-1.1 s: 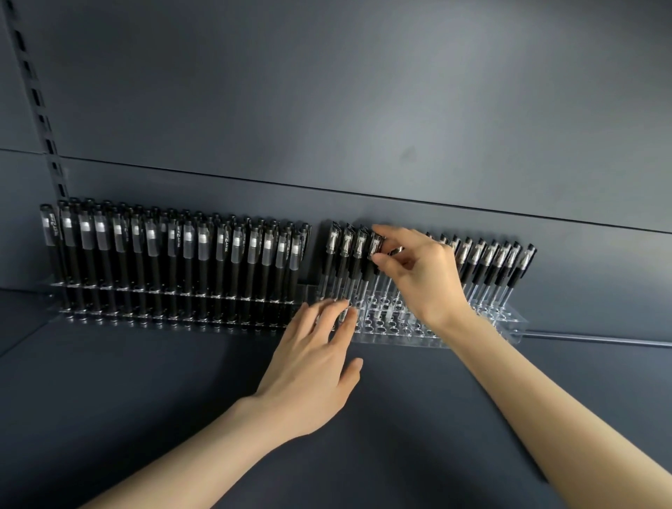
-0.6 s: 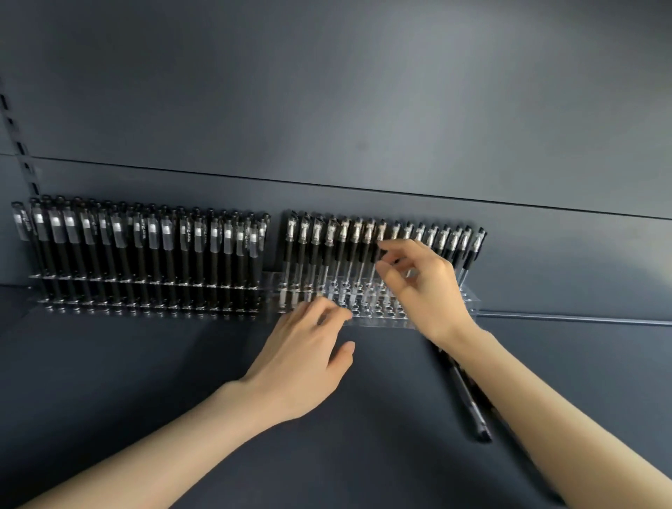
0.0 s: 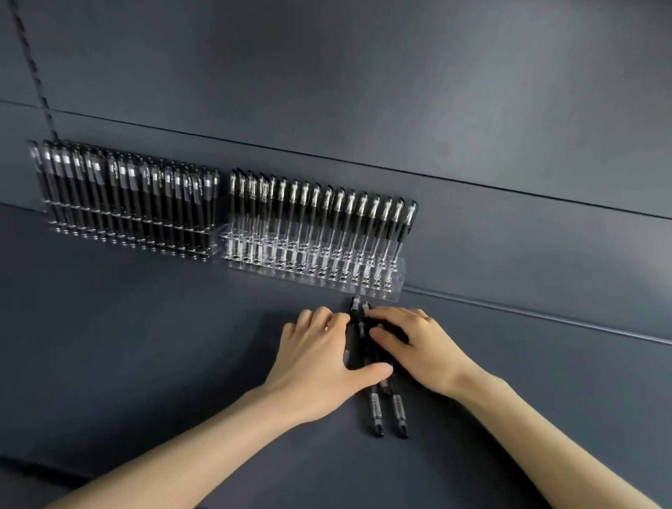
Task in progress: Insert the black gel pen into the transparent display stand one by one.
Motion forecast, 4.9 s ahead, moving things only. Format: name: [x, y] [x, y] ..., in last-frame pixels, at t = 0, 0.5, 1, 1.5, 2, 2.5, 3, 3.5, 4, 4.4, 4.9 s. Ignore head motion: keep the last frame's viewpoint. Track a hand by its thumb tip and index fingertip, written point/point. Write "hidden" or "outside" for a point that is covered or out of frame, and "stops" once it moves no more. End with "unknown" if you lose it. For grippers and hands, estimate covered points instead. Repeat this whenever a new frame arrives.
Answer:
black gel pen: [372, 383] [332, 346] [311, 283] [278, 197] [272, 196] [280, 214] [278, 216] stops
black gel pen: [357, 336] [330, 341] [308, 283] [237, 202] [231, 198] [235, 204] [254, 217] [290, 185] [284, 206] [285, 218] [285, 221]
left hand: [391, 359]/[355, 317] [340, 335]/[326, 339] [316, 286]/[316, 284] [231, 216]/[235, 229] [222, 214]/[226, 227] [225, 216]/[232, 229] [244, 233]/[248, 239] [259, 264]/[268, 230] [259, 267]/[267, 230] [259, 266]/[268, 232] [314, 307]/[319, 289]
right hand: [372, 324]/[363, 305] [368, 328]/[362, 305] [318, 250]/[333, 241] [288, 178]/[296, 152] [279, 179]/[283, 153] [279, 194]/[279, 176] [256, 198]/[268, 184] [300, 164]/[301, 139] [289, 185]/[292, 164] [292, 203]/[291, 181] [346, 257]/[341, 255]

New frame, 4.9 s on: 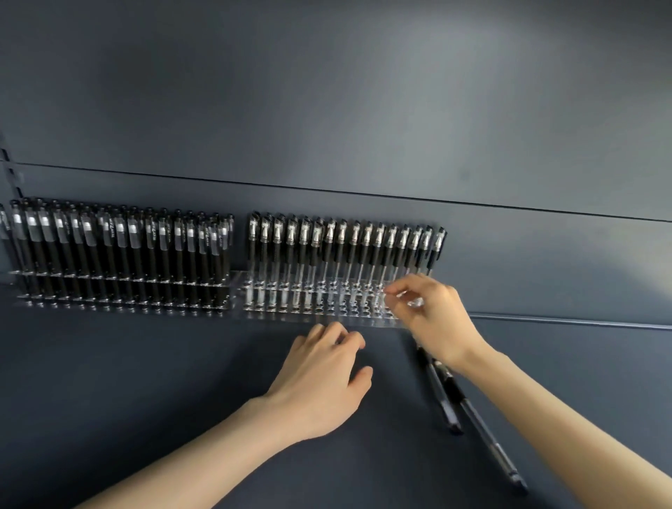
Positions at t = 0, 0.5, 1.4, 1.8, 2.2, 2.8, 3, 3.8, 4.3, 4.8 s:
black gel pen: [479, 425] [479, 425] [381, 319] [336, 237] [322, 237] [319, 258] stops
black gel pen: [437, 386] [437, 386] [373, 319] [281, 253] [278, 259] [285, 261] [291, 263] [344, 253] [348, 244] [335, 251]
left hand: [373, 355]/[367, 332] [477, 394]/[425, 374] [380, 321]/[381, 339] [282, 261]/[287, 282] [276, 267]/[286, 289] [277, 275]/[289, 293] [282, 279]/[298, 287] [316, 297]/[314, 278] [316, 306]/[316, 285] [318, 312]/[314, 274]
right hand: [389, 294]/[383, 292] [443, 364]/[433, 355] [386, 287]/[393, 258] [346, 218]/[356, 189] [336, 216]/[342, 188] [334, 243]/[330, 217] [335, 243]/[331, 215] [360, 227]/[363, 195] [358, 215]/[367, 188] [341, 232]/[342, 207]

